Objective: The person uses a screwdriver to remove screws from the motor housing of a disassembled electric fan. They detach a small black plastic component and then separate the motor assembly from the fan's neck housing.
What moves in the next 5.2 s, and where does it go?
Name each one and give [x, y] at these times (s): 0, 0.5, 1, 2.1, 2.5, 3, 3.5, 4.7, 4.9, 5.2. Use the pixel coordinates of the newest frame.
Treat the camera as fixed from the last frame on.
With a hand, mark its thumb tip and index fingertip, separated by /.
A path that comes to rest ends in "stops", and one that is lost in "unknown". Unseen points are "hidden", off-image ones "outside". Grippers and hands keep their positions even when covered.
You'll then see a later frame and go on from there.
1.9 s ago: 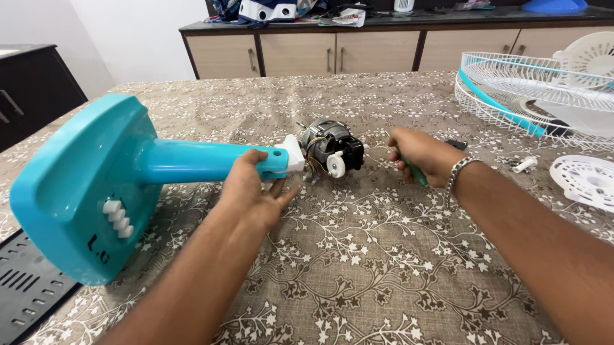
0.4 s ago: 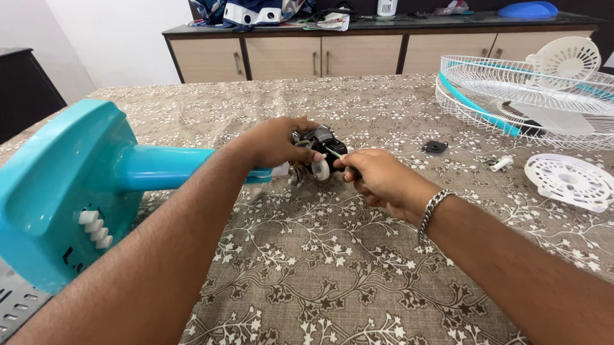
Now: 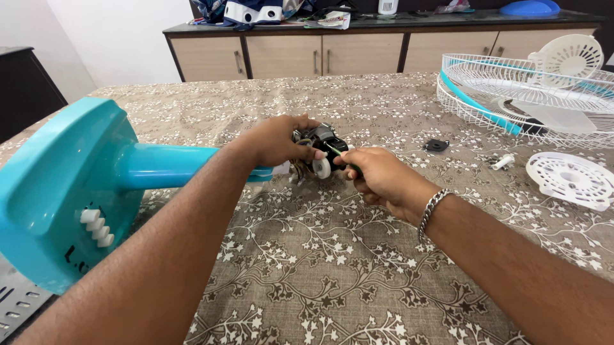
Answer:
green-handled screwdriver: [347, 161] [349, 158] [336, 151] [335, 150] [333, 155] [347, 163] [343, 158] [355, 161] [348, 160] [344, 161]
left hand: [321, 160]/[317, 123] [319, 160]/[320, 122] [320, 162]/[318, 126] [317, 161]/[317, 125] [318, 163]/[315, 126] [321, 165]/[320, 128] [323, 150]/[326, 140] [316, 150]/[322, 127] [316, 150]/[322, 131] [316, 153]/[323, 135]
right hand: [346, 156]/[337, 168] [351, 150]/[334, 163] [343, 151]/[348, 169] [336, 152]/[346, 174] [341, 156]/[341, 177] [345, 165]/[355, 155] [354, 140]/[356, 145] [346, 163]/[359, 170] [348, 164]/[349, 173] [349, 166]/[346, 186]

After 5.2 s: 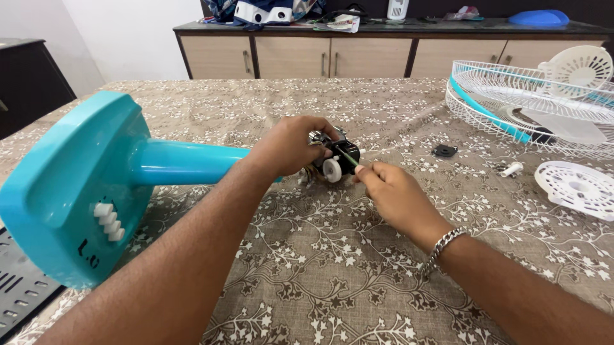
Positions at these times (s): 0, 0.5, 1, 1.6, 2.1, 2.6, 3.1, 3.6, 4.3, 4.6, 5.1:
right hand: [362, 169]/[358, 188] [367, 162]/[355, 178] [359, 169]/[366, 162] [360, 162]/[373, 159] [358, 172]/[372, 169] [364, 166]/[355, 171] [372, 159]/[348, 176] [368, 159]/[349, 176] [365, 166]/[375, 160] [370, 169]/[373, 167] [366, 158]/[375, 164]

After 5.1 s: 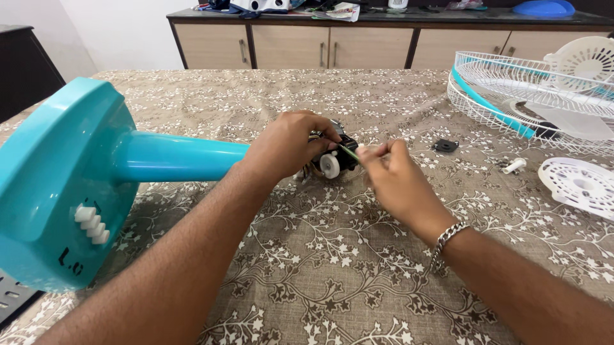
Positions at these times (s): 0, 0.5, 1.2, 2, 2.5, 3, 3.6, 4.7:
green-handled screwdriver: [355, 155] [364, 159] [367, 160] [358, 162] [359, 157] [359, 158] [363, 165] [363, 157]
right hand: [365, 154]/[374, 161] [359, 162]/[374, 165] [358, 162]/[372, 148] [366, 160]/[354, 169] [366, 156]/[360, 162] [363, 159]/[361, 164] [357, 170]/[363, 165] [363, 157]/[374, 155]

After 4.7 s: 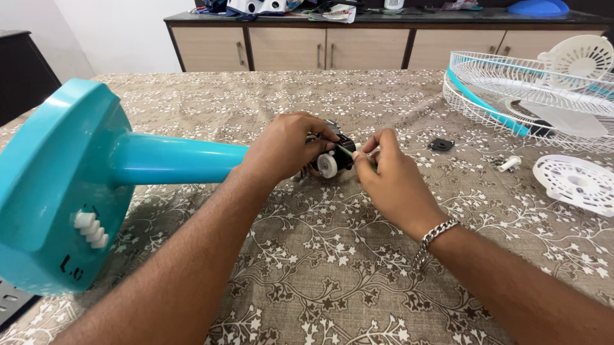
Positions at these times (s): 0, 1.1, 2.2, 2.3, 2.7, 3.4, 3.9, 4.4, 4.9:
green-handled screwdriver: [357, 156] [360, 158] [360, 154] [360, 157] [355, 160] [393, 124] [376, 147] stops
left hand: [332, 146]/[333, 136] [328, 145]/[332, 135] [328, 144]/[335, 132] [328, 143]/[336, 132] [326, 142]/[330, 128] [336, 137]/[331, 134] [335, 139]/[334, 127] [330, 144]/[325, 136] [343, 141]/[337, 135]
right hand: [357, 157]/[369, 155] [359, 164]/[359, 153] [357, 163]/[364, 159] [356, 162]/[366, 159] [358, 159]/[354, 156] [390, 127]/[382, 144] [375, 146]/[373, 165] [358, 158]/[356, 162] [361, 150]/[353, 160]

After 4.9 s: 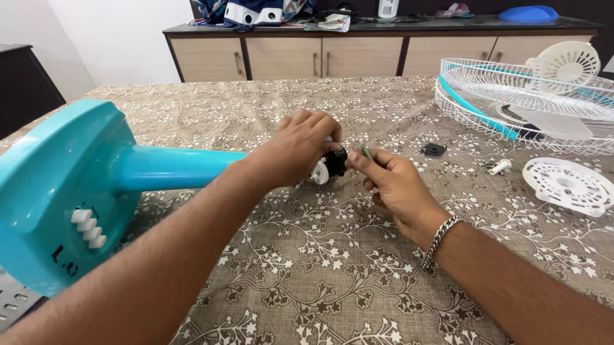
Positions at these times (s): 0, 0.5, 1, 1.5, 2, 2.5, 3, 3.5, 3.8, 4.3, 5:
green-handled screwdriver: [368, 156] [384, 157] [465, 152] [484, 139] [376, 141] [363, 147] [376, 140] [376, 137] [375, 127] [374, 131] [336, 140]
turquoise fan base with neck: [102, 183] [102, 183] [102, 183] [102, 183] [102, 183] [108, 136] [103, 157] [124, 150] [106, 124] [128, 133] [141, 136]
metal fan motor with black gearbox: [326, 160] [308, 142] [322, 151] [323, 153] [312, 150] [315, 149] [322, 144] [325, 145] [325, 146] [332, 152] [325, 166]
left hand: [338, 148]/[332, 142] [358, 167]/[358, 161] [327, 162]/[329, 151] [322, 146]/[316, 142] [248, 158]/[251, 178] [223, 136]/[217, 139] [224, 147]/[218, 142] [230, 156]/[231, 148] [221, 140]/[224, 133] [222, 132]/[233, 136] [231, 136]/[240, 147]
right hand: [355, 157]/[348, 166] [367, 161]/[362, 168] [443, 162]/[452, 155] [466, 136]/[463, 145] [338, 154]/[361, 163] [331, 158]/[353, 162] [346, 143]/[365, 148] [346, 145]/[361, 150] [346, 140]/[365, 143] [346, 150]/[370, 143] [327, 145]/[327, 132]

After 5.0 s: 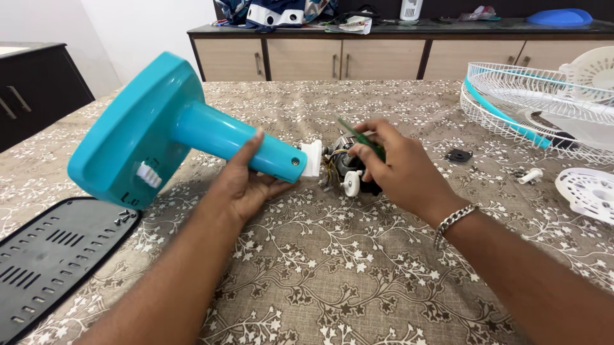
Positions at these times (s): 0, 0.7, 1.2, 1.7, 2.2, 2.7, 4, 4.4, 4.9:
green-handled screwdriver: [365, 141] [320, 175] [323, 177] [313, 164] [304, 158] [299, 158] [306, 131] [308, 132] [306, 142]
metal fan motor with black gearbox: [351, 167] [359, 152] stops
left hand: [258, 134]/[264, 146] [274, 149]/[268, 136] [274, 149]/[264, 138] [275, 149]/[264, 138] [273, 150]/[270, 143] [270, 148]/[272, 149] [273, 145]/[276, 142] [272, 145]/[273, 141] [272, 143]/[281, 143]
right hand: [356, 146]/[355, 133] [325, 166]/[316, 193] [328, 169]/[317, 191] [317, 157]/[319, 179] [305, 154]/[315, 147] [293, 159]/[299, 139] [296, 137]/[296, 115] [296, 140]/[296, 119] [292, 151]/[294, 136]

